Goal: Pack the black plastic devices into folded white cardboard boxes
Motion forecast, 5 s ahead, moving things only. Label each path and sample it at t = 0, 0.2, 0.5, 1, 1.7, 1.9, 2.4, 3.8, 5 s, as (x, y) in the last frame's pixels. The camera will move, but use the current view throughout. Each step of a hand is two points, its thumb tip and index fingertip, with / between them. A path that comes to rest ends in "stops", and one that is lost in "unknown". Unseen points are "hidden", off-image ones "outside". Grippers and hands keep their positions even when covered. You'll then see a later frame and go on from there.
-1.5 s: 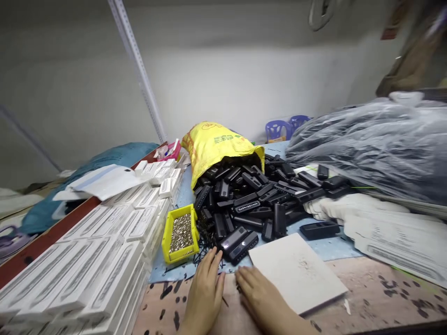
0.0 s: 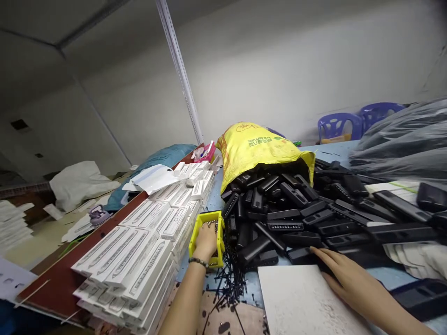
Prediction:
white square tile: (306, 307) (306, 307) (306, 307) (306, 307) (306, 307) (306, 307) (306, 307) (322, 319) outside
black plastic device: (323, 263) (330, 266) (332, 275) (338, 281) (343, 280) (394, 306) (365, 305) outside hidden
small metal pin: hidden hidden hidden hidden (254, 262) (289, 284) (293, 287) hidden hidden
left hand: (218, 232)/(215, 226) (220, 231)/(217, 228) (219, 229)/(217, 229) (212, 224)/(210, 228) (250, 266)/(248, 258) (288, 286)/(284, 278) (298, 288)/(291, 286) (280, 316)/(267, 284) (305, 312)/(319, 309)
right hand: (323, 276)/(312, 253) (321, 270)/(313, 247) (334, 269)/(310, 247) (357, 284)/(334, 260) (325, 276)/(313, 254) (351, 266)/(343, 252) (348, 271)/(350, 269) (381, 314)/(376, 304) outside

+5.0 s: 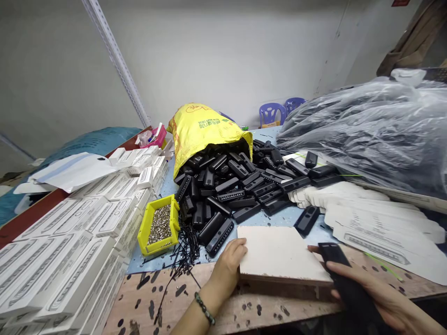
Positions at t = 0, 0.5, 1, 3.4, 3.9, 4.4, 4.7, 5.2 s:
white square tile: (281, 253) (281, 238) hidden (265, 249) stops
black plastic device: (349, 287) (339, 243) hidden (329, 274) (331, 273) (346, 264) (301, 257) (279, 241)
left hand: (239, 254)/(248, 248) (271, 326)/(258, 278) (200, 307)/(216, 286) unknown
right hand: (322, 261)/(315, 248) (314, 237)/(311, 228) unknown

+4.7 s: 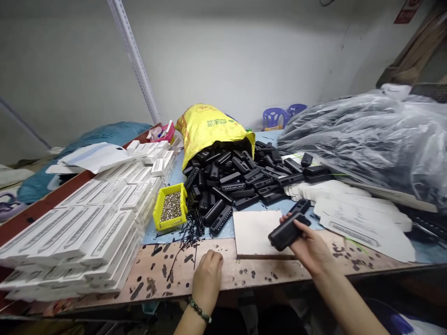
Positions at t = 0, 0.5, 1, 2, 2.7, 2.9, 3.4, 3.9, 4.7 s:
black plastic device: (289, 232) (272, 220) (254, 209) (275, 225) (281, 219) (277, 220) (277, 225) (277, 224) (284, 227)
left hand: (219, 258)/(224, 265) (232, 230)/(235, 234) (249, 228)/(251, 214) (254, 248)/(253, 238) (249, 243)/(248, 231) (255, 239)/(256, 235) (253, 235)/(257, 243) (257, 250)/(252, 224) (252, 251)/(249, 230)
right hand: (293, 222)/(291, 215) (274, 204)/(275, 204) (263, 193)/(260, 194) (277, 210)/(283, 213) (280, 206)/(285, 209) (278, 206)/(282, 208) (276, 210)/(282, 213) (281, 209)/(280, 214) (280, 215)/(284, 218)

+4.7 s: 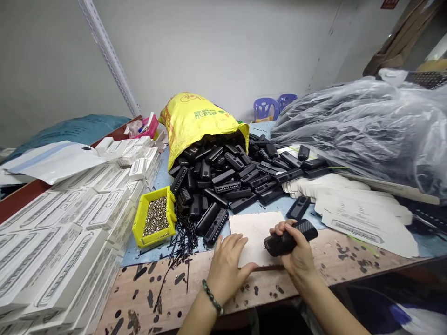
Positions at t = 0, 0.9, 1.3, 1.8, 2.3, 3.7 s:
black plastic device: (291, 238) (289, 237) (291, 240) (275, 242) (287, 234) (289, 244)
left hand: (254, 268)/(249, 241) (269, 263)/(264, 246) (255, 270)/(247, 234) (257, 271)/(246, 235) (264, 263)/(254, 233) (258, 267)/(258, 257)
right hand: (285, 225)/(289, 227) (286, 223)/(288, 227) (290, 220)/(293, 226) (260, 240)/(268, 242) (285, 219)/(287, 222) (292, 229)/(293, 226)

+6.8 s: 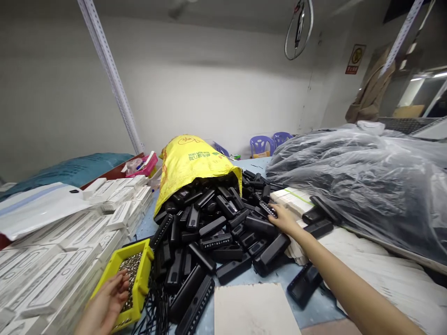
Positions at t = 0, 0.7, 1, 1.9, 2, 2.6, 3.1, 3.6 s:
black plastic device: hidden (255, 283) (266, 305) (256, 326) (255, 326) (254, 328) (253, 330) (267, 305)
small metal pin: hidden hidden (201, 318) outside outside outside outside hidden
left hand: (128, 277)/(127, 271) (144, 299)/(149, 284) (198, 324)/(197, 316) outside outside outside outside (124, 287)/(127, 273)
right hand: (270, 217)/(266, 207) (254, 283)/(250, 263) (270, 318)/(270, 293) (260, 298)/(263, 299) (259, 299)/(263, 301) (256, 300)/(261, 302) (253, 304)/(259, 305) (251, 299)/(257, 295)

